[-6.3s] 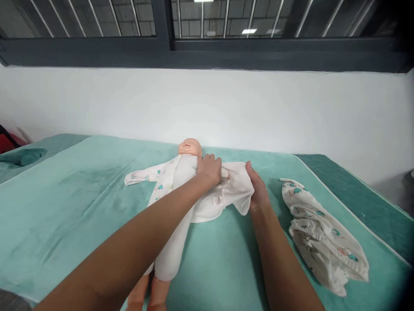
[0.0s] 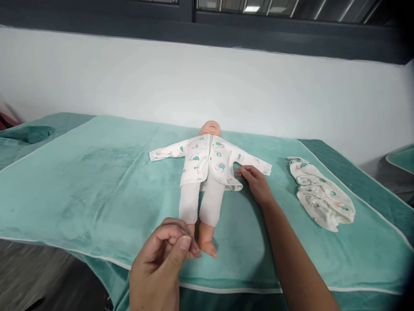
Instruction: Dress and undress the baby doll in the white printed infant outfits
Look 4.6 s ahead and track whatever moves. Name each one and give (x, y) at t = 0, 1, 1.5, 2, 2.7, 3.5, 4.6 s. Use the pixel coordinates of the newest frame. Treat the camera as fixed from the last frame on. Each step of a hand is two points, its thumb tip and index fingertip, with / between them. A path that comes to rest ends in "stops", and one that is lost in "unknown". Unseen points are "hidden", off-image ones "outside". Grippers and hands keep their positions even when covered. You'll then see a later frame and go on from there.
left hand: (184, 231)/(188, 237) (180, 188)/(182, 191) (181, 190)/(182, 192) (181, 186)/(182, 192) (173, 190)/(173, 198) (208, 132)/(210, 135) (187, 142)/(190, 139)
right hand: (242, 170)/(239, 171) (228, 197)/(231, 206) (227, 195)/(227, 201) (224, 194)/(226, 202) (236, 201)/(240, 201) (215, 135)/(216, 141) (214, 161)/(215, 147)

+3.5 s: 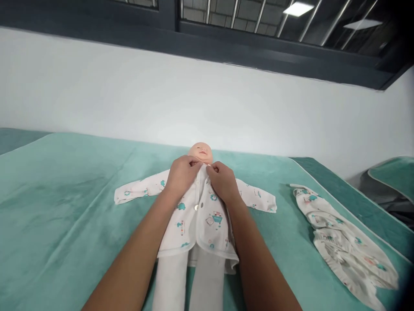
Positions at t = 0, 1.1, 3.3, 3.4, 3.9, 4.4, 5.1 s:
white printed baby shirt: (199, 207) (197, 207) (213, 188) stops
left hand: (201, 163)/(203, 167) (172, 178)/(177, 171) (175, 189)/(177, 183) (172, 190)/(175, 186) (169, 207)/(173, 204) (179, 276)/(185, 254) unknown
right hand: (209, 166)/(211, 174) (211, 212)/(211, 188) (258, 185)/(255, 176) (262, 184)/(258, 176) (278, 239)/(271, 225) (335, 269)/(332, 263) unknown

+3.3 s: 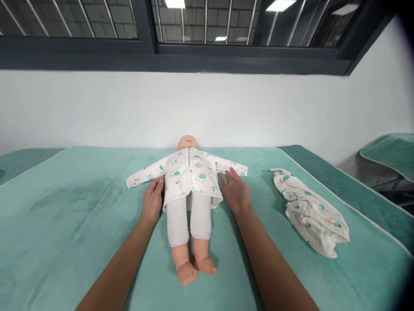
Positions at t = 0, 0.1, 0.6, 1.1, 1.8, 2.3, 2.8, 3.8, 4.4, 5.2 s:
white printed baby pants: (311, 213) (311, 213) (311, 213) (302, 204) hidden hidden hidden hidden hidden hidden
left hand: (163, 180)/(167, 177) (162, 181)/(166, 179) (160, 195)/(165, 194) (164, 238)/(171, 226) unknown
right hand: (233, 171)/(233, 164) (237, 170)/(235, 164) (251, 212)/(245, 202) (296, 230)/(295, 226) unknown

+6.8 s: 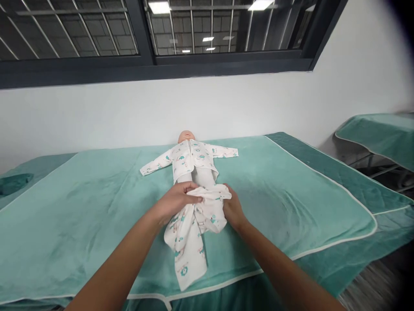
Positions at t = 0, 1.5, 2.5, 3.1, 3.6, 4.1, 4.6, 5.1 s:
white printed baby pants: (196, 220) (200, 199) (201, 189) (198, 184) (192, 185) (195, 183) (195, 185) (199, 185)
left hand: (203, 200)/(201, 195) (194, 188)/(198, 181) (193, 168)/(194, 168) (190, 169)/(191, 164) (186, 169)/(183, 169) (187, 170)/(185, 171) (182, 166)/(184, 168) (191, 179)/(188, 177)
right hand: (218, 195)/(220, 197) (213, 177)/(209, 177) (216, 178)/(217, 175) (214, 169)/(210, 163) (184, 172)/(185, 173) (192, 167)/(191, 166) (195, 179)/(186, 172) (194, 166)/(188, 167)

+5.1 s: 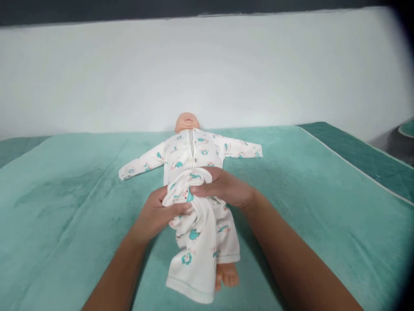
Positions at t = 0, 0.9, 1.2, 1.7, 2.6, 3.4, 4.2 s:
white printed baby pants: (201, 226) (198, 220) (194, 224) (207, 226) (208, 279) (198, 278) (201, 282)
baby doll: (196, 170) (196, 170) (196, 170) (196, 170) (196, 184) stops
left hand: (187, 204)/(184, 195) (183, 204)/(183, 192) (176, 193)/(180, 180) (197, 216)/(199, 210) outside outside outside/(166, 301)
right hand: (192, 194)/(182, 190) (186, 196)/(183, 187) (187, 224)/(179, 204) (191, 199)/(182, 189) (203, 247)/(193, 238) (195, 245)/(192, 239) (194, 274)/(206, 250)

